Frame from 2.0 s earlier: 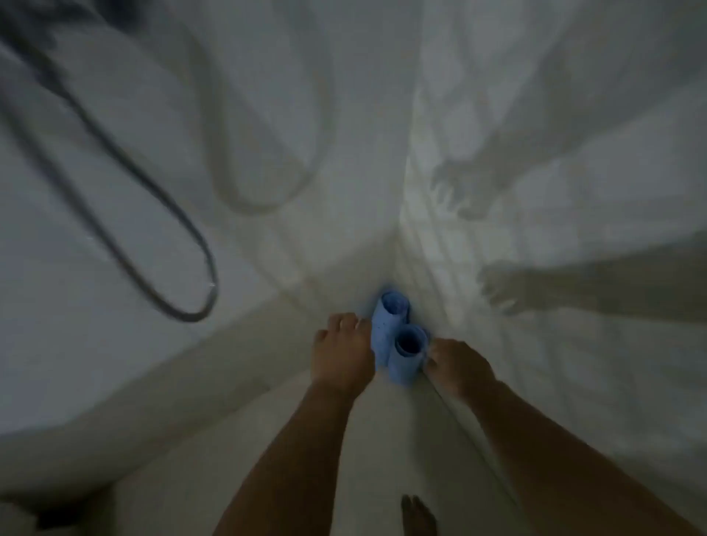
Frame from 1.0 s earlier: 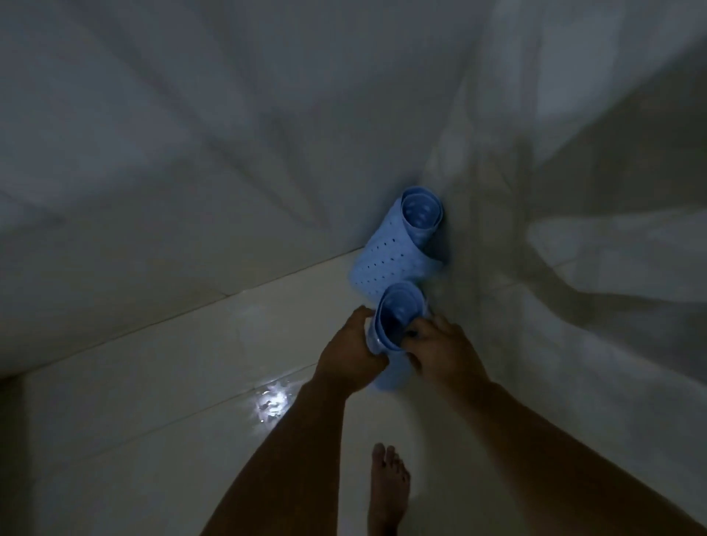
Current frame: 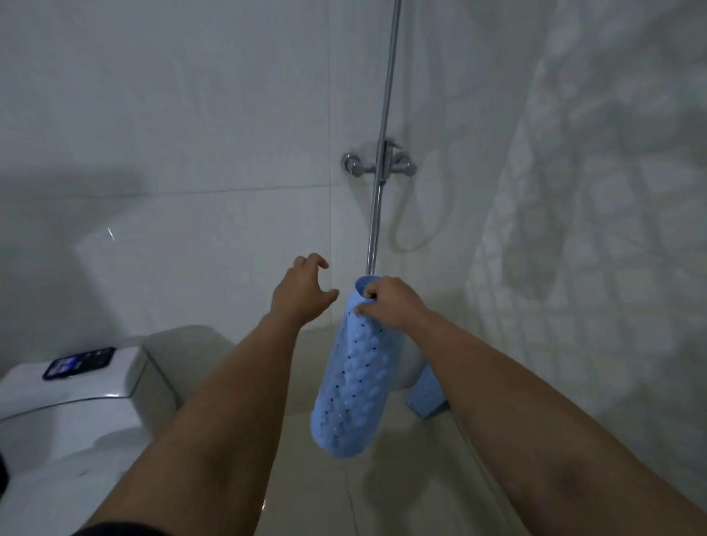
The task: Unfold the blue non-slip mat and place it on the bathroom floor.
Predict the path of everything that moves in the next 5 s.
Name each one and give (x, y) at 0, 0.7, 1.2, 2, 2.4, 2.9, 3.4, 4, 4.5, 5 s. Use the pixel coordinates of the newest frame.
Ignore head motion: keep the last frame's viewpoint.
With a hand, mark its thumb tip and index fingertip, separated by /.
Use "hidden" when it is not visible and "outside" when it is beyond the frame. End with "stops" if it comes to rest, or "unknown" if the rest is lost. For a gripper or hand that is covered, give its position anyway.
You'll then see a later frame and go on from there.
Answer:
blue non-slip bath mat: (356, 370) (346, 347) (352, 362) (371, 335) (362, 390) (360, 438) (352, 434) (350, 467) stops
left hand: (338, 295)/(325, 272) (363, 313)/(353, 295) (314, 292)/(307, 295) (304, 291)/(289, 311) (305, 337)/(295, 345) (298, 408)/(297, 408) (304, 429)/(299, 419) (320, 488)/(307, 483) (317, 488)/(306, 480) (319, 466)/(299, 455)
right hand: (359, 311)/(380, 309) (361, 272)/(369, 288) (387, 314)/(389, 310) (461, 319)/(463, 298) (449, 369)/(450, 377) (412, 391)/(415, 399) (411, 415)/(409, 404) (386, 506)/(391, 499) (371, 487)/(376, 478) (350, 460)/(361, 439)

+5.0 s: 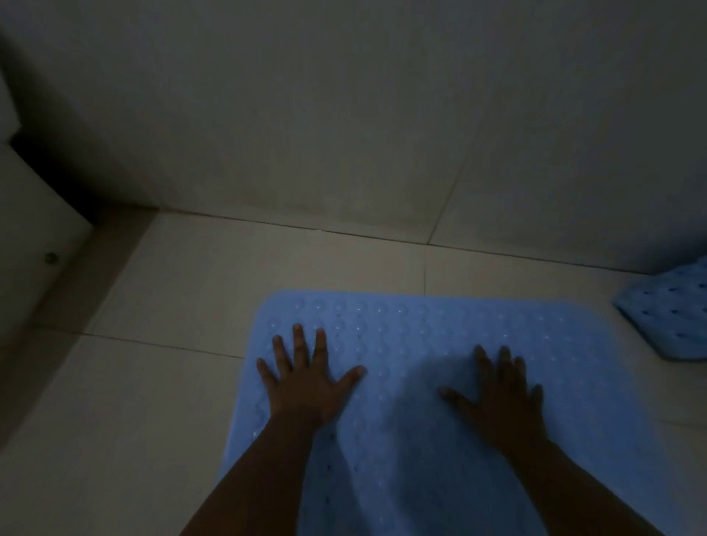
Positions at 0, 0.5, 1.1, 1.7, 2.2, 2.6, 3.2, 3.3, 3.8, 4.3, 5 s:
left hand: (362, 369)/(320, 324) (342, 347)/(313, 305) (348, 348)/(313, 301) (365, 351)/(322, 311) (336, 323)/(300, 291) (322, 306)/(297, 269) (333, 307)/(309, 272) (327, 307)/(309, 276) (296, 294)/(289, 269) (283, 287)/(274, 267) (363, 309)/(353, 279)
right hand: (444, 386)/(483, 347) (417, 364)/(468, 331) (420, 364)/(465, 329) (445, 363)/(470, 335) (424, 318)/(459, 320) (415, 318)/(439, 324) (410, 297)/(436, 286) (397, 279)/(421, 276) (318, 293)/(331, 270) (303, 310)/(333, 279) (413, 272)/(414, 275)

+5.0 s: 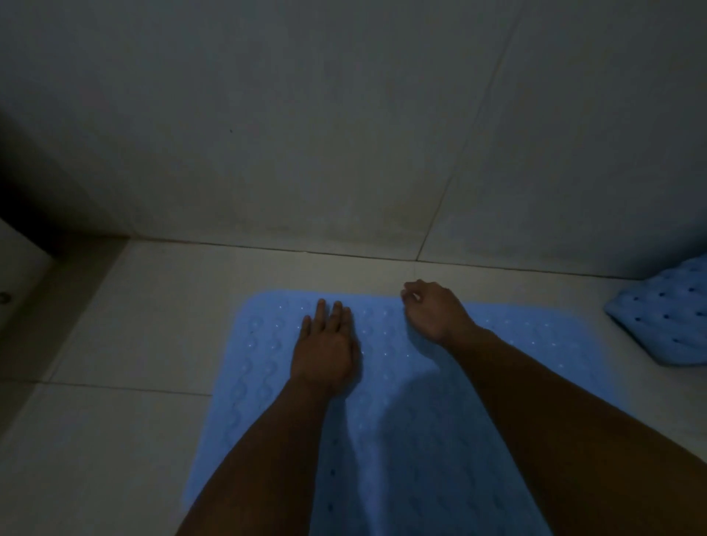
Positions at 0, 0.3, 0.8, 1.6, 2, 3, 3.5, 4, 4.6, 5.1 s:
left hand: (355, 335)/(344, 302) (399, 339)/(379, 305) (406, 340)/(387, 308) (374, 318)/(362, 290) (401, 319)/(390, 288) (511, 329)/(482, 308) (473, 320)/(461, 291) (506, 310)/(487, 281) (596, 368)/(562, 325) (583, 320)/(562, 316)
right hand: (407, 292)/(408, 295) (433, 302)/(432, 291) (452, 301)/(446, 292) (399, 338)/(418, 310) (434, 280)/(447, 271) (536, 317)/(533, 308) (491, 347)/(505, 321) (544, 297)/(534, 300) (635, 326)/(618, 325) (597, 346)/(590, 326)

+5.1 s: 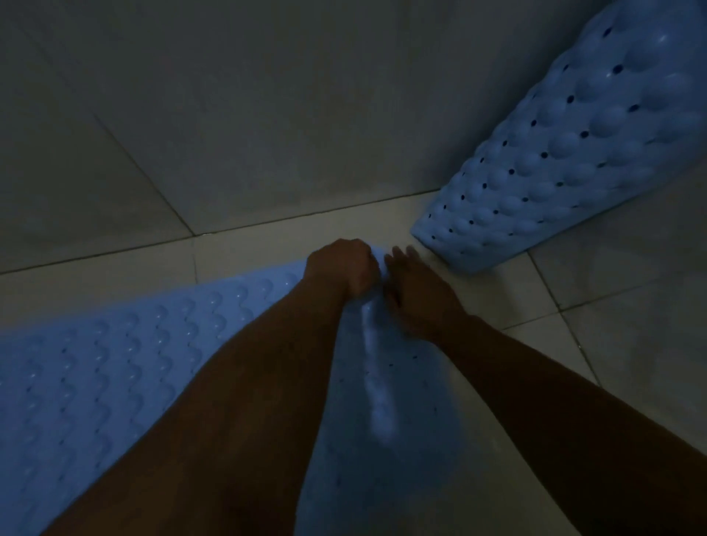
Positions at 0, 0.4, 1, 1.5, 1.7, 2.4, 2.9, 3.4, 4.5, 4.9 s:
left hand: (372, 258)/(361, 256) (342, 292)/(329, 255) (311, 274)/(300, 237) (283, 289)/(271, 251) (261, 300)/(249, 265) (365, 359)/(329, 312) (288, 310)/(281, 281) (200, 341)/(194, 309) (284, 368)/(251, 324) (276, 370)/(257, 324)
right hand: (385, 284)/(389, 258) (357, 323)/(377, 282) (355, 282)/(376, 275) (318, 360)/(354, 304) (312, 371)/(351, 304) (346, 276)/(347, 286) (330, 264)/(337, 280) (245, 365)/(278, 315) (276, 262)/(287, 265) (276, 285)/(285, 287)

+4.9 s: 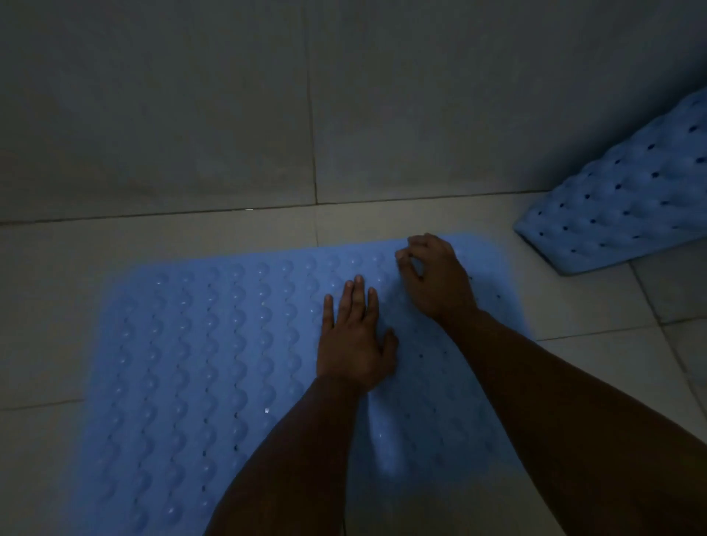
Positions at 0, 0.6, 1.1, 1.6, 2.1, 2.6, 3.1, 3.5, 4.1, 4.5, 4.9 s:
left hand: (393, 331)/(371, 290) (284, 313)/(276, 272) (252, 309)/(241, 279) (292, 323)/(280, 281) (345, 338)/(315, 295) (286, 304)/(273, 276) (210, 325)/(199, 293) (213, 326)/(199, 290) (281, 338)/(260, 293) (286, 342)/(259, 295) (250, 308)/(242, 279)
right hand: (404, 254)/(402, 260) (304, 340)/(334, 300) (294, 343)/(332, 293) (323, 275)/(341, 257) (334, 270)/(334, 257) (299, 271)/(311, 265) (234, 359)/(272, 304) (236, 356)/(271, 302) (258, 268)/(263, 262) (276, 254)/(276, 250) (250, 253)/(265, 268)

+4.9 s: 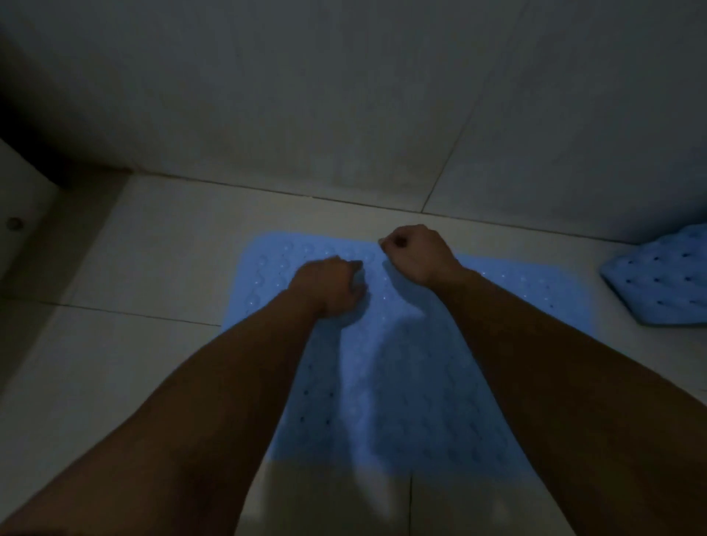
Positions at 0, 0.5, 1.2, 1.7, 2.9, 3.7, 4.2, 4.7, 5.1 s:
left hand: (369, 284)/(360, 260) (275, 279)/(267, 256) (280, 274)/(269, 247) (334, 317)/(310, 275) (205, 293)/(199, 260) (267, 302)/(259, 274) (307, 338)/(289, 296) (285, 312)/(285, 300) (268, 319)/(267, 290)
right hand: (381, 240)/(387, 255) (291, 315)/(322, 283) (307, 256)/(325, 269) (359, 242)/(360, 252) (216, 325)/(258, 279) (294, 246)/(306, 233) (349, 263)/(355, 245) (320, 296)/(330, 277) (287, 337)/(317, 302)

